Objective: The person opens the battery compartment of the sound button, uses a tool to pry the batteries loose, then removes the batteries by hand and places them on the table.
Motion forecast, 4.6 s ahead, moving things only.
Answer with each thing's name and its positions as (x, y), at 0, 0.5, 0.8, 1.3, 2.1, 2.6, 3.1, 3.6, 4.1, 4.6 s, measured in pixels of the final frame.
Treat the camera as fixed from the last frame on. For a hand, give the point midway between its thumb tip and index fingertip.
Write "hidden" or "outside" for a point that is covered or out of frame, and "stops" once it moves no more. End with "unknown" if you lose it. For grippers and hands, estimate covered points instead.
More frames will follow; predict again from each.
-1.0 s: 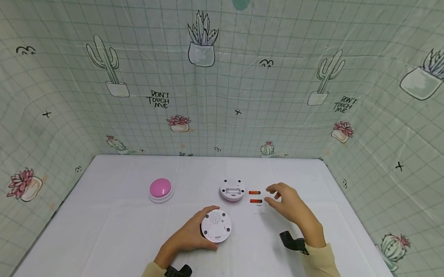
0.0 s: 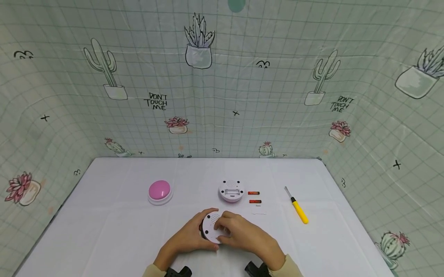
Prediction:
white battery cover: (215, 234) (215, 234) (215, 233) (215, 233) (214, 234) (214, 232) (214, 231) (215, 232) (224, 238) (236, 254)
right hand: (219, 234) (220, 232) (220, 232) (220, 230) (219, 232) (221, 233) (222, 233) (222, 233) (230, 232) (239, 238)

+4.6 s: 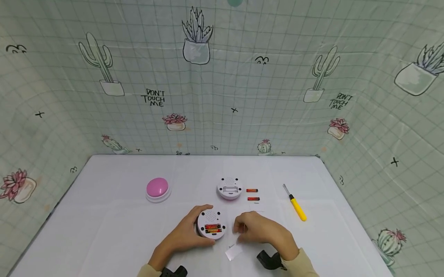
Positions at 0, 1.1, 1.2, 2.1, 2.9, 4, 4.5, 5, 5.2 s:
round white sound button: (212, 225) (213, 227) stops
yellow-handled screwdriver: (296, 204) (296, 204) (296, 204) (296, 204) (296, 204) (296, 203) (293, 190) (257, 201) (246, 214)
white battery cover: (234, 252) (239, 208) (239, 207) hidden (238, 207) stops
left hand: (217, 221) (218, 224) (218, 226) (219, 224) (219, 226) stops
right hand: (237, 235) (245, 206) (245, 206) (230, 217) (287, 183) (293, 201) (290, 190) (252, 202) (243, 214)

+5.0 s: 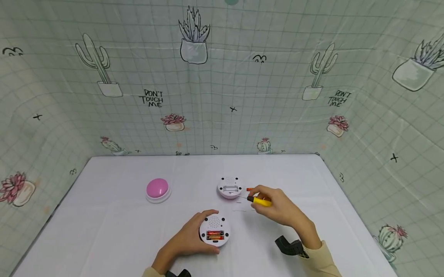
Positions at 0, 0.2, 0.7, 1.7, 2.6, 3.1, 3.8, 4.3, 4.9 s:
yellow-handled screwdriver: (257, 200) (245, 213) (243, 223) (240, 227) (242, 223) (245, 223) (242, 228) (239, 228) (244, 228)
right hand: (252, 201) (243, 214) (240, 227) (238, 230) (240, 227) (243, 227) (240, 232) (238, 233) (242, 231)

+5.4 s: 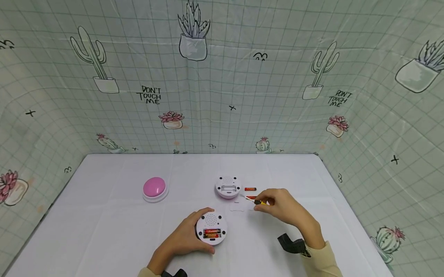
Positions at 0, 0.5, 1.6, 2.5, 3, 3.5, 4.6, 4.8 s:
yellow-handled screwdriver: (259, 202) (289, 188) (296, 198) (289, 194) stops
red and black battery: (212, 235) (212, 235) (212, 235) (212, 235) (210, 235) (212, 232) (231, 209) (244, 202)
right hand: (256, 205) (283, 186) (292, 188) (248, 191) (212, 229) (210, 234) (231, 211) (244, 203)

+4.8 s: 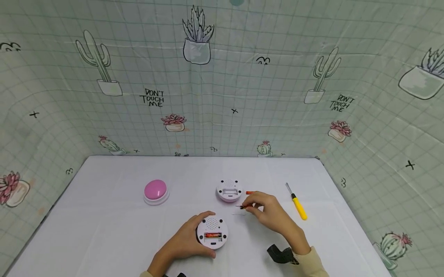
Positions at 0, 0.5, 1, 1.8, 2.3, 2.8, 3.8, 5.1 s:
red and black battery: (246, 206) (273, 193) (274, 200) (272, 203) stops
red and black battery: (213, 235) (213, 235) (213, 235) (213, 235) (213, 235) (213, 235) (212, 234) (222, 226)
right hand: (246, 207) (272, 194) (273, 200) (271, 203) (265, 195) (229, 218) (215, 233) (223, 226)

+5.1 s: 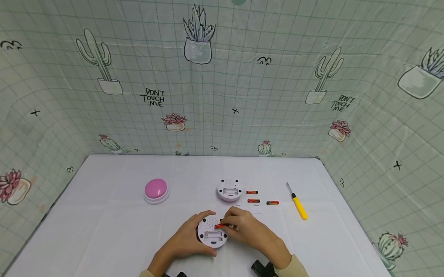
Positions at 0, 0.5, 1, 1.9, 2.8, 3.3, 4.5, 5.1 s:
round white sound button: (212, 232) (213, 232) (212, 232) (213, 231) (205, 220) (194, 198) (190, 186) (192, 184)
red and black battery: (222, 225) (259, 197) (268, 193) stops
left hand: (218, 229) (218, 229) (218, 231) (219, 230) (205, 219) (191, 202) (182, 194) (150, 187)
right hand: (223, 225) (260, 198) (269, 193) (263, 191) (213, 217) (204, 197) (196, 186) (166, 189)

